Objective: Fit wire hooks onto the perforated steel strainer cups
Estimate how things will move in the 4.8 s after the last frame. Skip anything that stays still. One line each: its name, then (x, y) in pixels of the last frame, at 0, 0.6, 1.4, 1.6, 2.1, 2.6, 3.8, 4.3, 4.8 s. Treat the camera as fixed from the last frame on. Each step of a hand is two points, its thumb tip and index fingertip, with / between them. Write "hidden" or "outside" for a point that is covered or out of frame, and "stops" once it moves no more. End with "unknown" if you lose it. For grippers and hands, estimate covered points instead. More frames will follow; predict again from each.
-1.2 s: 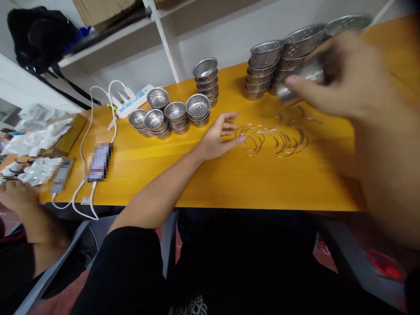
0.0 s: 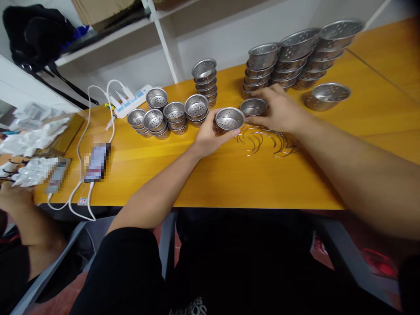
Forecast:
perforated steel strainer cup: (229, 121) (224, 121) (226, 121) (226, 122) (223, 124) (215, 122) (222, 118) (224, 124) (221, 122)
short stack of steel strainer cups: (197, 109) (197, 109) (197, 109) (197, 109) (197, 109) (191, 103) (186, 101) stops
curved wire hook: hidden (245, 132) (249, 122) (252, 117) (250, 114) (250, 114) (251, 107) (230, 116) (226, 119)
left hand: (240, 133)/(227, 112) (237, 129)/(223, 112) (236, 131)/(222, 112) (238, 134)/(224, 112) (239, 135)/(222, 112) (229, 128)/(213, 114) (231, 130)/(220, 107) (237, 139)/(225, 111) (238, 129)/(225, 114)
right hand: (240, 119)/(245, 95) (247, 138)/(246, 137) (249, 130)/(250, 123) (246, 115)/(247, 114) (243, 113)/(241, 115) (245, 114)/(243, 116) (240, 111)/(248, 111) (227, 117)/(231, 117) (220, 122)/(225, 120)

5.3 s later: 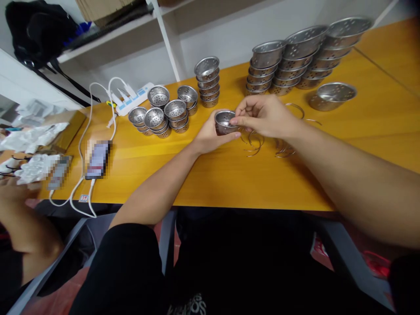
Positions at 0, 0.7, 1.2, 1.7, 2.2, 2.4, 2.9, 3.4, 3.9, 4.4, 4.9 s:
perforated steel strainer cup: (226, 123) (222, 118) (223, 119) (222, 118) (220, 119) (206, 119) (197, 118) stops
perforated steel strainer cup: (254, 107) (254, 107) (254, 107) (254, 107) (254, 107) (254, 107) (254, 107) (232, 110) (227, 114) (241, 126) (230, 116)
left hand: (240, 135)/(229, 113) (236, 130)/(222, 107) (237, 130)/(224, 109) (235, 127)/(221, 99) (256, 148)/(254, 148) (257, 149)/(250, 152) (246, 141)/(245, 137) (240, 126)/(229, 104) (233, 124)/(220, 108) (240, 141)/(236, 120) (239, 126)/(227, 106)
right hand: (222, 125)/(235, 120) (227, 121)/(231, 120) (228, 134)/(224, 128) (231, 127)/(226, 122) (226, 129)/(223, 128) (222, 128)/(211, 119) (253, 112)/(247, 110) (240, 121)/(234, 123) (257, 132)/(251, 131) (256, 137)/(257, 137) (255, 142)/(262, 139)

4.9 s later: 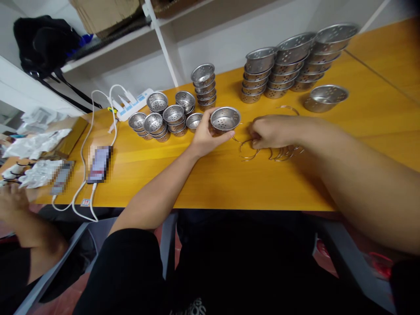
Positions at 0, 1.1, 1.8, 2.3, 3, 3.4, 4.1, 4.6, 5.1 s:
curved wire hook: (251, 140) (250, 124) (243, 107) (241, 108) (233, 115) (231, 118) (229, 124) (231, 115) (226, 121)
left hand: (236, 129)/(224, 109) (235, 134)/(219, 112) (235, 136)/(220, 112) (237, 130)/(221, 110) (242, 138)/(223, 112) (240, 132)/(224, 115) (239, 135)/(229, 110) (238, 133)/(223, 110) (234, 132)/(222, 109)
right hand: (253, 144)/(260, 141) (248, 125)/(247, 119) (233, 108)/(239, 110) (232, 110)/(242, 115) (227, 120)/(226, 118) (224, 117)/(227, 120) (221, 128)/(235, 125) (228, 119)/(230, 115) (229, 136)/(219, 131)

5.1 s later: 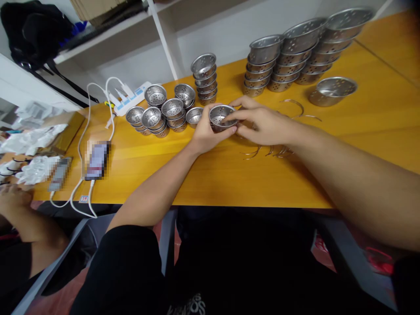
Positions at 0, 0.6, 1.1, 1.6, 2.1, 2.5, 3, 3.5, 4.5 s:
perforated steel strainer cup: (222, 117) (223, 95) (196, 110) stops
perforated steel strainer cup: (333, 90) (333, 90) (333, 90) (330, 88) (328, 87) (277, 102) (232, 120) stops
left hand: (235, 128)/(222, 103) (242, 141)/(238, 128) (242, 143)/(238, 130) (241, 144)/(240, 132) (236, 135)/(236, 124) (241, 140)/(234, 112) (238, 133)/(231, 107) (236, 134)/(229, 109) (237, 136)/(230, 113)
right hand: (229, 131)/(220, 126) (225, 108)/(225, 103) (201, 118)/(201, 116) (251, 92)/(251, 90) (299, 105)/(308, 94) (258, 104)/(269, 98) (253, 113)/(254, 99) unknown

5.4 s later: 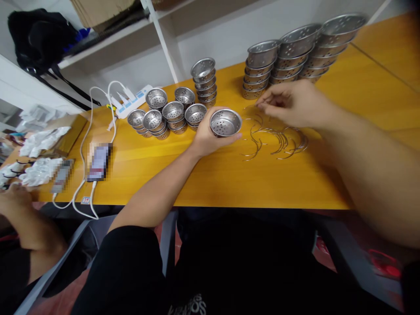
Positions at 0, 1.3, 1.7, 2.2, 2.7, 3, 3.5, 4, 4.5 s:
perforated steel strainer cup: (225, 123) (227, 123) (229, 125) (228, 124) (227, 124) (227, 123) (227, 121) (226, 121) (215, 101)
curved wire hook: (253, 108) (235, 113) (232, 117) (233, 124) (231, 127) (231, 126) (235, 116) (231, 121) hidden
left hand: (240, 134)/(228, 109) (243, 136)/(229, 109) (244, 135)/(231, 114) (239, 137)/(232, 111) (240, 136)/(230, 113) (240, 135)/(232, 112) (238, 133)/(227, 107) (240, 132)/(230, 106) (244, 143)/(239, 129)
right hand: (257, 108)/(255, 109) (229, 114)/(226, 112) (228, 114)/(227, 119) (229, 132)/(241, 125) (226, 134)/(239, 126) (225, 134)/(239, 126) (234, 123)/(236, 120) (233, 137)/(229, 129) (216, 117)/(221, 108)

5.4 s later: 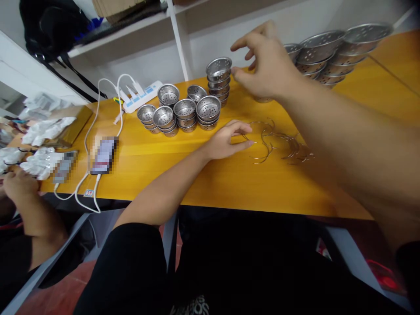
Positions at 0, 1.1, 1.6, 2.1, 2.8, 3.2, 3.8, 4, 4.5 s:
nested steel strainer cups: (219, 71) (225, 70) (223, 72) (236, 54) (265, 77) (258, 115) (261, 115) (287, 92) (285, 105)
nested steel strainer cups: (220, 88) (224, 88) (224, 89) (228, 78) (246, 96) (239, 127) (239, 130) (243, 125) (239, 126)
left hand: (254, 144)/(250, 134) (252, 143)/(249, 133) (251, 143)/(250, 134) (252, 144)/(250, 134) (250, 138)/(241, 111) (255, 141)/(249, 119) (259, 139)/(250, 126) (255, 131)/(247, 122) (254, 128)/(244, 119)
right hand: (223, 78)/(225, 54) (219, 93)/(228, 59) (217, 97)/(227, 61) (224, 90)/(235, 41) (235, 109)/(259, 72) (240, 137)/(244, 110) (244, 125)/(252, 110) (260, 108)/(269, 85) (269, 115)/(284, 95)

